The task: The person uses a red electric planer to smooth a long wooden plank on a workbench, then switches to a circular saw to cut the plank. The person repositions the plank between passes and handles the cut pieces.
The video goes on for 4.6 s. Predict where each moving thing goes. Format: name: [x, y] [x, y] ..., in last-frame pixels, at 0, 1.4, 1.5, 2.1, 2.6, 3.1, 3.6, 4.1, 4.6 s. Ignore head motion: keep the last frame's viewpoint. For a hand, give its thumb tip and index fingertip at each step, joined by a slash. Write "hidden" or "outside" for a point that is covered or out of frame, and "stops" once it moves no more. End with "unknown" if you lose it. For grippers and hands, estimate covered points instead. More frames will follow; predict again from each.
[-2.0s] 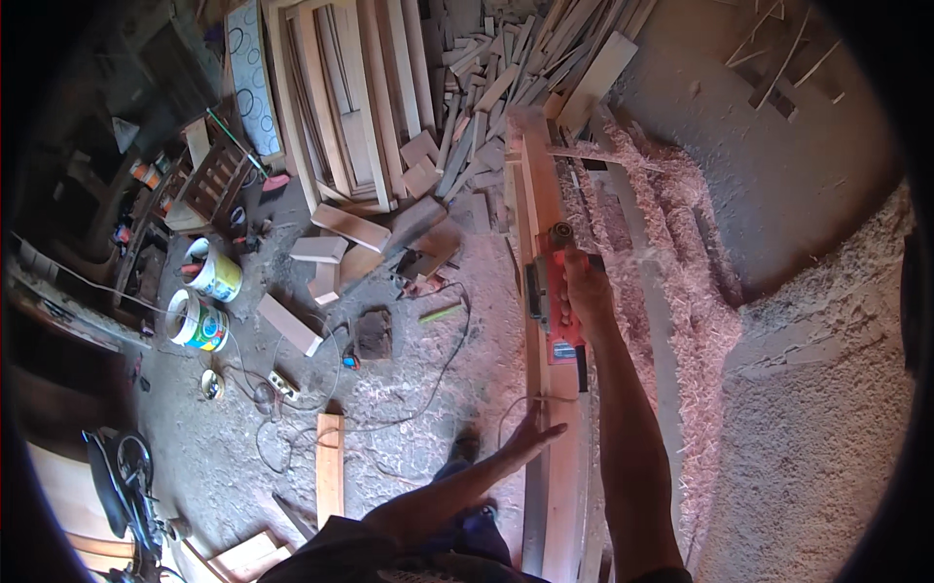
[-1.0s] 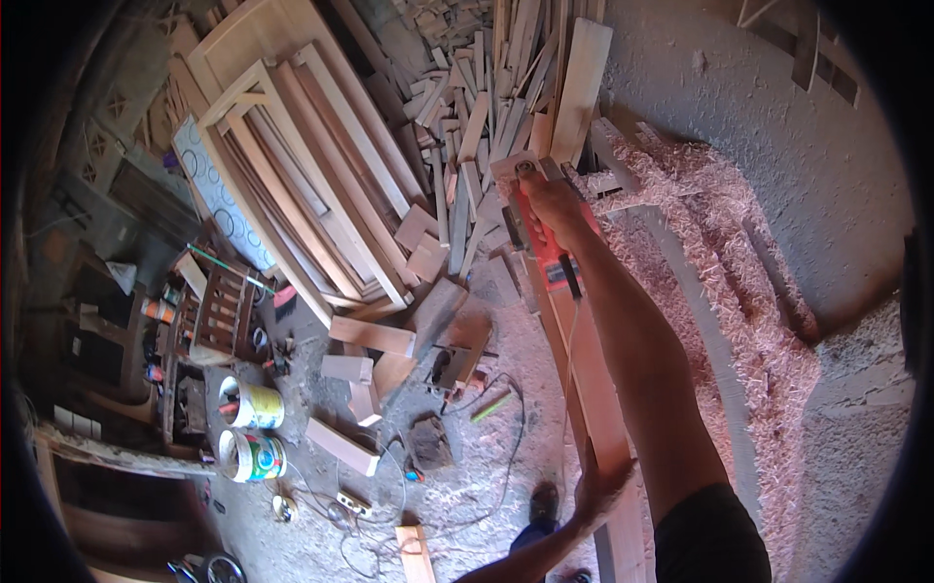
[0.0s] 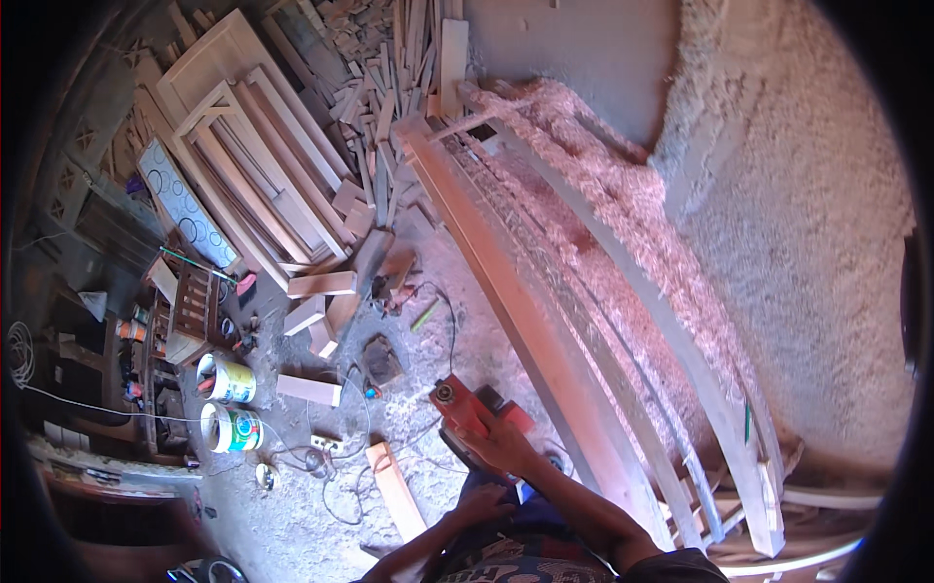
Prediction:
red electric planer: [474, 418] hidden hidden hidden [539, 544] [542, 540] [543, 545] [551, 544] [566, 579]
left hand: [513, 511]/[512, 490] outside/[486, 576] [488, 582]/[485, 577] [495, 579]/[496, 570] [493, 579]/[494, 571] [493, 579]/[495, 573] [493, 579]/[495, 573] [499, 576]/[500, 570] [510, 545]/[502, 535]
right hand: [458, 431]/[467, 418] [525, 544]/[534, 542] [525, 543]/[533, 541] [525, 539]/[534, 537] [528, 542]/[539, 537] [523, 546]/[531, 544] [528, 548]/[536, 545] [529, 553]/[539, 547] outside

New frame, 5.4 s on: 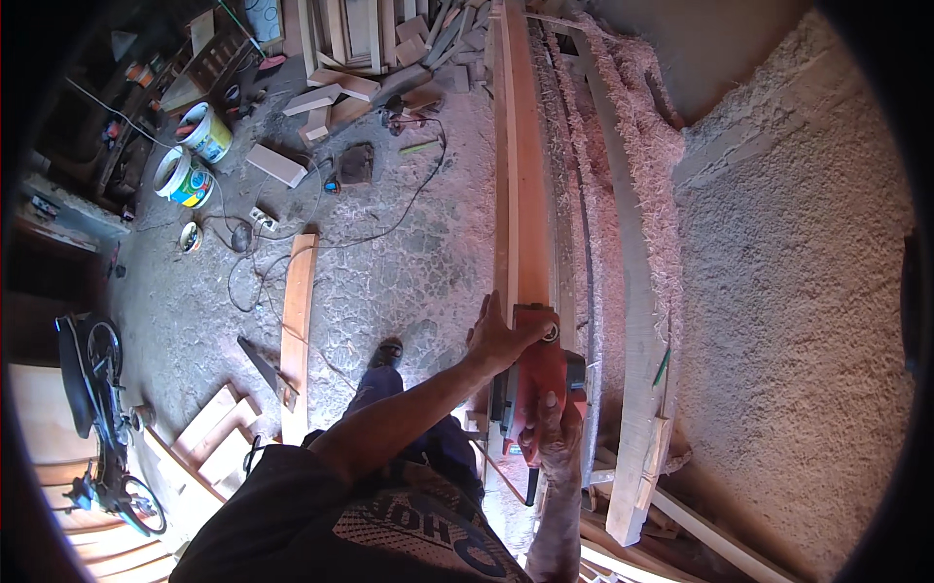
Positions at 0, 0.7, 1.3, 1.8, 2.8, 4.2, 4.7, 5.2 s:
red electric planer: [539, 382] [540, 376] [541, 365] [542, 335] [543, 268] [534, 154] [526, 115] [526, 98]
planer power cord: [499, 474] [499, 474] [499, 474] [499, 474] [499, 474] [500, 301] [489, 309] [489, 309]
left hand: [548, 328]/[508, 299] [544, 331]/[483, 295] [549, 321]/[491, 284] unknown
right hand: [551, 393]/[535, 403] [546, 393]/[530, 398] [550, 382]/[535, 390] [552, 345]/[537, 362] [555, 245]/[544, 280] [547, 119]/[543, 151] [545, 87]/[539, 118] [533, 59]/[526, 78]

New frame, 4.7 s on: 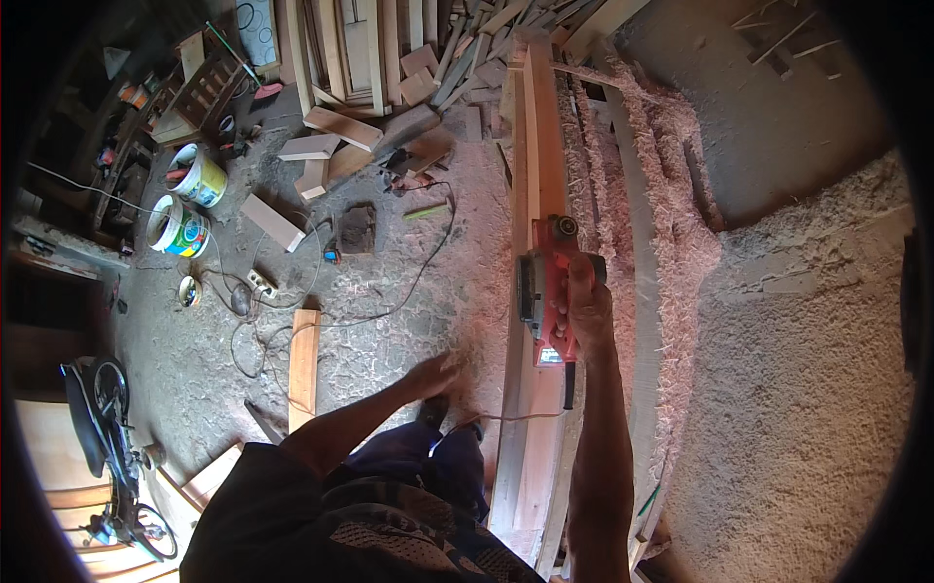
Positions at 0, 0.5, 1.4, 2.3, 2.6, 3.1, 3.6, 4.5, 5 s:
red electric planer: [553, 291] [555, 225] [555, 124] [549, 66] [548, 56] [545, 39] [544, 6] [380, 221] [353, 227]
planer power cord: [504, 417] [504, 417] [504, 417] [504, 417] [504, 417] [504, 417] [453, 165] [398, 232] [370, 271]
left hand: [463, 374]/[455, 357] [568, 183]/[521, 163] [560, 111]/[519, 108] [551, 65]/[516, 68] [546, 55]/[517, 59] [545, 35]/[510, 44] [435, 142]/[429, 150] [395, 344]/[362, 338] [363, 324]/[366, 324]
right hand: [582, 262]/[568, 286] [571, 199]/[557, 213] [560, 116]/[554, 146] [551, 61]/[546, 88] [545, 58]/[543, 72] [544, 28]/[539, 46] [522, 26]/[531, 27] [382, 260]/[391, 257] [365, 250]/[370, 244]

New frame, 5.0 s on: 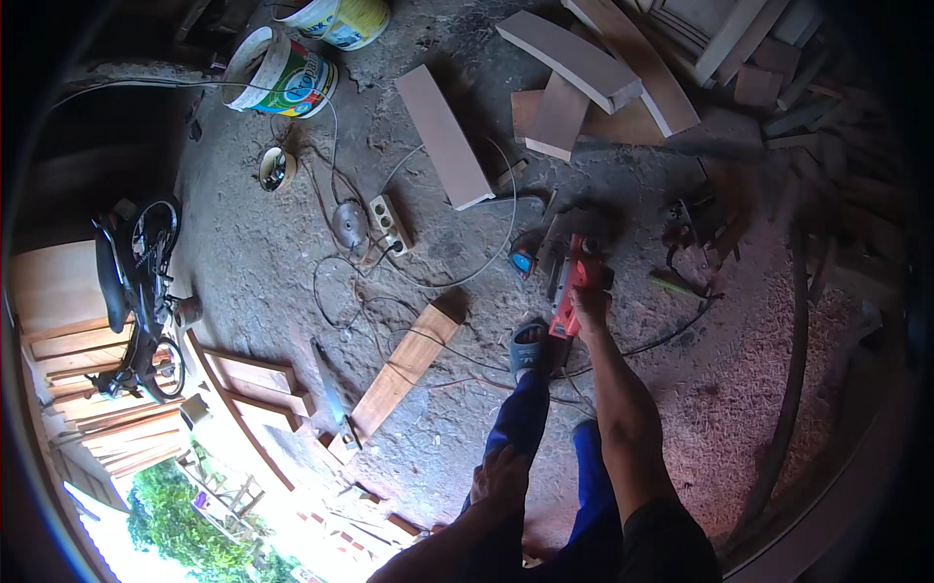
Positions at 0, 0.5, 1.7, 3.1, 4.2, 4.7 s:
red electric planer: [576, 284] [562, 256] stops
long wooden plank: [678, 440] [678, 440] [678, 440] [581, 473] outside [660, 516]
left hand: [517, 470]/[520, 463] [513, 469]/[514, 461] [490, 431]/[487, 410] [749, 532]/[726, 528] outside outside
right hand: [560, 289]/[569, 278] [562, 254]/[575, 244] [663, 560]/[684, 550] outside outside outside

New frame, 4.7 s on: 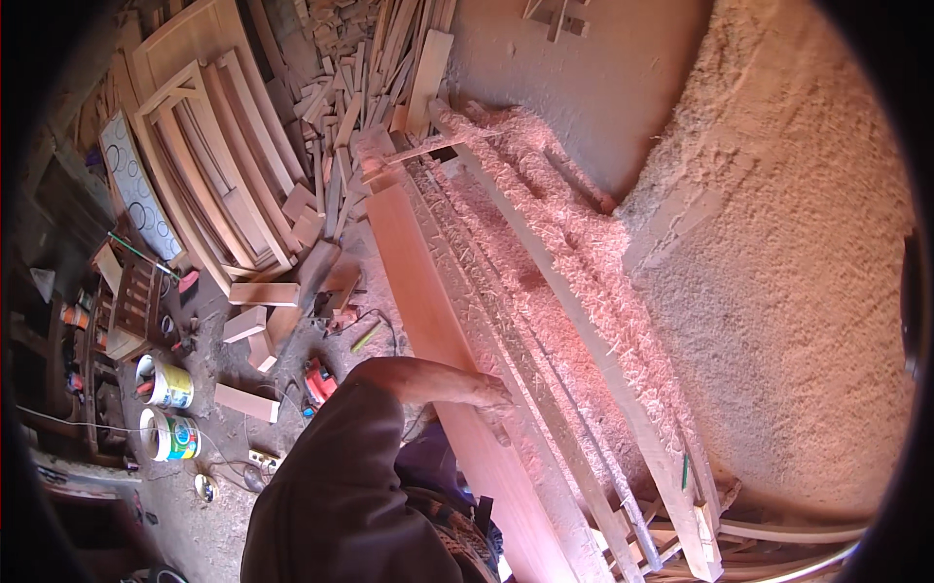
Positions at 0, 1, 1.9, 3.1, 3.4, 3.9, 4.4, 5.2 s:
long wooden plank: [455, 386] [451, 303] [419, 243] [418, 248] [411, 237] [385, 197] stops
small wooden block: hidden [379, 167] [381, 167] [343, 147] [346, 135] [313, 146] [328, 138] [316, 170]
left hand: [504, 443]/[488, 411] [435, 298]/[421, 274] [385, 196]/[377, 195] [364, 198]/[365, 195] [365, 187]/[366, 189] [336, 233]/[341, 235] [364, 158]/[365, 152] [334, 274]/[337, 276]
right hand: [625, 526]/[613, 511] [532, 428]/[542, 427] [442, 314]/[471, 295] [444, 315]/[472, 296] [447, 289]/[466, 278] [405, 174]/[400, 171] [408, 207]/[414, 197] [399, 187]/[415, 178]

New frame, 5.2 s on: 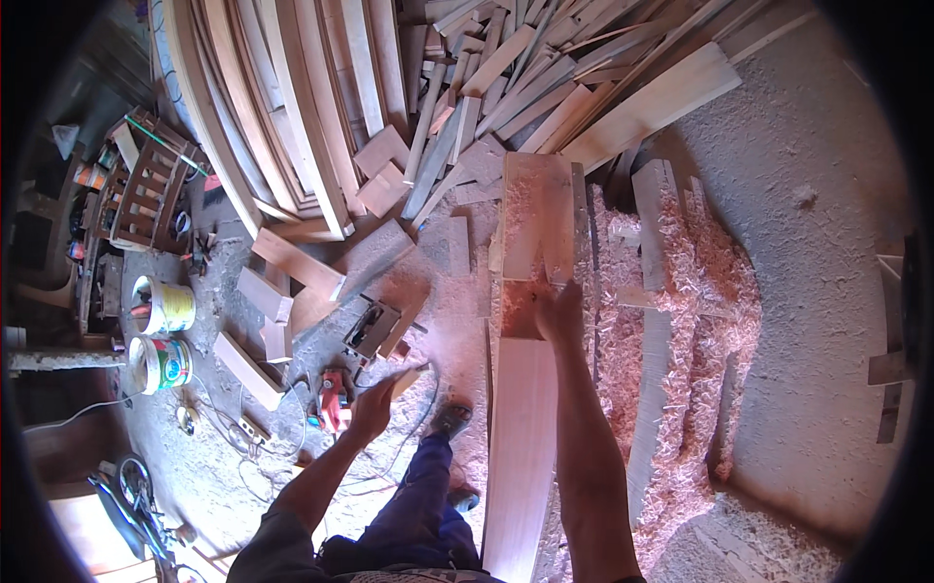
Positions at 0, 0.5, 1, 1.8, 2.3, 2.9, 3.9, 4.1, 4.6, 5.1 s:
long wooden plank: [520, 455] [520, 455] [520, 455] [523, 466] [520, 468] [516, 501] [506, 488] [508, 487] [494, 559] outside
small wooden block: [406, 380] [401, 367] [509, 309] [537, 306] [526, 311] [569, 413] [569, 413] [569, 413] hidden hidden
left hand: [389, 388]/[392, 382] [386, 361]/[389, 358] [501, 299]/[498, 286] [487, 280]/[486, 271] [496, 272]/[492, 273] [501, 467]/[493, 458] [498, 431]/[485, 433] [500, 416]/[488, 418] [491, 397]/[482, 383] [485, 451]/[470, 414]
right hand: [538, 293]/[566, 280] [487, 293]/[517, 278] [550, 446]/[567, 428] [522, 474]/[548, 457] [524, 469]/[549, 454] [467, 582]/[518, 570] [470, 554]/[512, 528] [467, 547]/[509, 523] [489, 566]/[525, 561] outside

